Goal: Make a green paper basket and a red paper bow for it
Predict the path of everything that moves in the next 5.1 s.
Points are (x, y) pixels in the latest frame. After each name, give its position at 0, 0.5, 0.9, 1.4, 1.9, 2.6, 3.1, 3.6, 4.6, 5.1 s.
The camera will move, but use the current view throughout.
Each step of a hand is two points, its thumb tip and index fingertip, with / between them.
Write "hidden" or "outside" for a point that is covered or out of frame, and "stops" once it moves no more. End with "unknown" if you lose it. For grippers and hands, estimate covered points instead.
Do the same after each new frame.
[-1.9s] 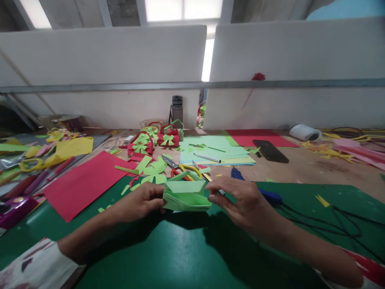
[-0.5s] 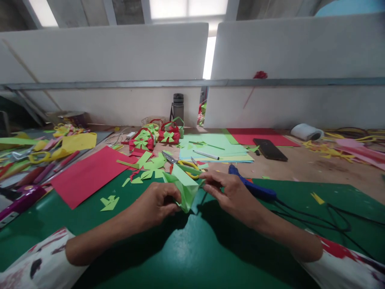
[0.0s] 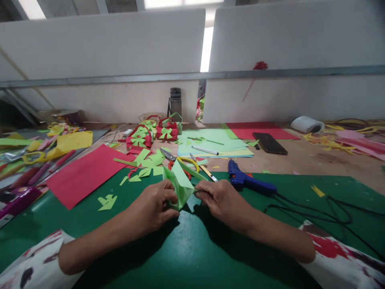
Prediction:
left hand: (177, 212)/(173, 213) (176, 207)/(167, 217) (178, 211)/(173, 215) (180, 213)/(182, 212) (185, 208)/(181, 217) (183, 210)/(178, 223) (183, 213)/(182, 225) (181, 208)/(191, 218) (163, 184)/(162, 159) (167, 184)/(166, 163)
right hand: (198, 193)/(202, 204) (196, 194)/(193, 192) (189, 199)/(186, 174) (194, 197)/(186, 172) (193, 197)/(187, 171) (193, 202)/(188, 168) (195, 206)/(190, 167) (195, 203)/(186, 172) (199, 194)/(191, 166) (197, 188)/(195, 162)

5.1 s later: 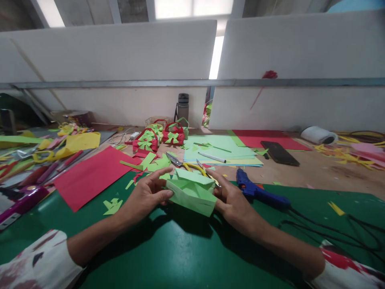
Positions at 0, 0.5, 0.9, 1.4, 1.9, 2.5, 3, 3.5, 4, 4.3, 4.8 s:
green paper basket: (191, 193) (196, 204) (194, 210) (196, 209) (198, 211) (199, 211) (198, 212) (198, 213) (199, 214) (201, 213) (201, 216)
left hand: (175, 192)/(173, 169) (175, 216)/(184, 201) (166, 222)/(180, 218) (173, 218)/(178, 217) (177, 213)/(180, 218) (181, 208)/(179, 213) (178, 206)/(180, 207) (180, 210)/(184, 209) (180, 211)/(180, 211) (183, 210)/(186, 211) (187, 208)/(189, 212)
right hand: (206, 198)/(203, 170) (213, 206)/(200, 176) (211, 206)/(199, 179) (212, 197)/(205, 193) (214, 206)/(202, 198) (211, 213)/(205, 195) (214, 209)/(203, 200) (213, 204)/(206, 201) (212, 207)/(204, 200) (211, 205)/(204, 202) (210, 208)/(203, 205)

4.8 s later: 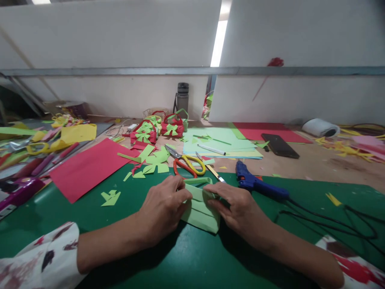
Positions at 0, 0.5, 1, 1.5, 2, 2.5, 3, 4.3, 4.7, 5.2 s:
green paper basket: (200, 207) (202, 208) (203, 211) (203, 212) (199, 215) (189, 213) (189, 212) (188, 214) (189, 213) (194, 215)
left hand: (186, 199)/(188, 203) (187, 205)/(192, 204) (188, 199)/(188, 207) (187, 200)/(190, 206) (188, 201)/(190, 208) (173, 215)/(172, 179) (170, 218)/(178, 188) (178, 206)/(189, 200) (178, 210)/(187, 202) (179, 212)/(189, 207)
right hand: (209, 199)/(202, 196) (210, 198)/(202, 196) (211, 200)/(204, 203) (213, 200)/(203, 203) (207, 219)/(201, 204) (210, 210)/(204, 208) (210, 213)/(203, 210) (212, 224)/(199, 214) (213, 230)/(204, 226) (206, 215)/(204, 215)

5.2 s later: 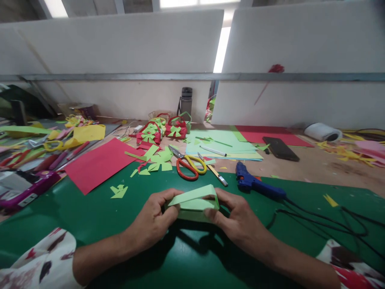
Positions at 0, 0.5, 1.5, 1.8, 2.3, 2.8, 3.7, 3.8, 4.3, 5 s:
green paper basket: (194, 207) (194, 207) (205, 187) (204, 186) (203, 187) (194, 179) stops
left hand: (181, 204)/(191, 201) (179, 201)/(182, 183) (183, 178)/(185, 181) (184, 180)/(183, 182) (187, 181)/(183, 182) (179, 174)/(172, 178) (179, 179)/(174, 184) stops
right hand: (205, 207)/(204, 207) (204, 202)/(201, 207) (219, 180)/(214, 175) (218, 179)/(214, 173) (215, 182)/(211, 175) (226, 176)/(223, 181) (213, 187)/(215, 196) (214, 187)/(216, 197) (214, 188)/(218, 200) (213, 186)/(216, 197)

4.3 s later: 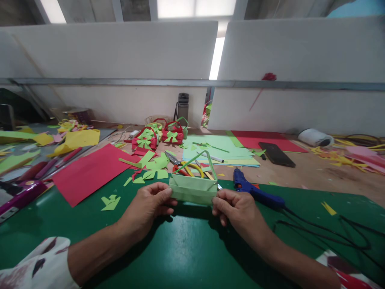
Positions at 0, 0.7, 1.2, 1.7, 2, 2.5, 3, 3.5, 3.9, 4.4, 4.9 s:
green paper basket: (193, 189) (192, 187) (192, 184) (193, 183) (195, 185) (196, 186) (197, 187) (194, 184) (194, 190) (192, 192) (194, 198)
left hand: (177, 188)/(171, 193) (177, 188)/(170, 194) (177, 189)/(172, 195) (175, 190)/(171, 195) (176, 194)/(173, 201) (173, 195)/(173, 202) (173, 195)/(171, 205) (174, 194)/(172, 203) (175, 198)/(173, 207) (172, 200)/(172, 207) (172, 215)/(179, 218)
right hand: (211, 198)/(216, 212) (210, 196)/(213, 208) (210, 197)/(211, 204) (209, 200)/(212, 202) (209, 202)/(215, 204) (209, 204)/(215, 203) (213, 196)/(222, 209) (220, 200)/(222, 195) (217, 205)/(207, 204) (215, 205)/(207, 211) (211, 211)/(206, 216)

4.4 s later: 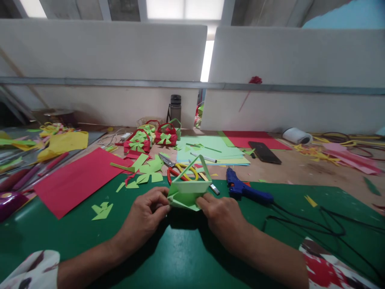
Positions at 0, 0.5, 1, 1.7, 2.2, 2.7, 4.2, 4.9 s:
green paper basket: (187, 193) (189, 199) (189, 198) (188, 195) (190, 193) (193, 198) (190, 200) (191, 202)
left hand: (168, 204)/(167, 211) (168, 218)/(175, 221) (169, 214)/(174, 219) (169, 214)/(174, 218) (174, 210)/(176, 217) (180, 201)/(180, 208) (175, 197)/(170, 194) (172, 201)/(177, 203)
right hand: (210, 205)/(202, 211) (206, 211)/(201, 216) (208, 212)/(202, 218) (208, 211)/(203, 217) (208, 202)/(203, 196) (203, 182)/(199, 188) (204, 194)/(199, 193) (207, 195)/(200, 198)

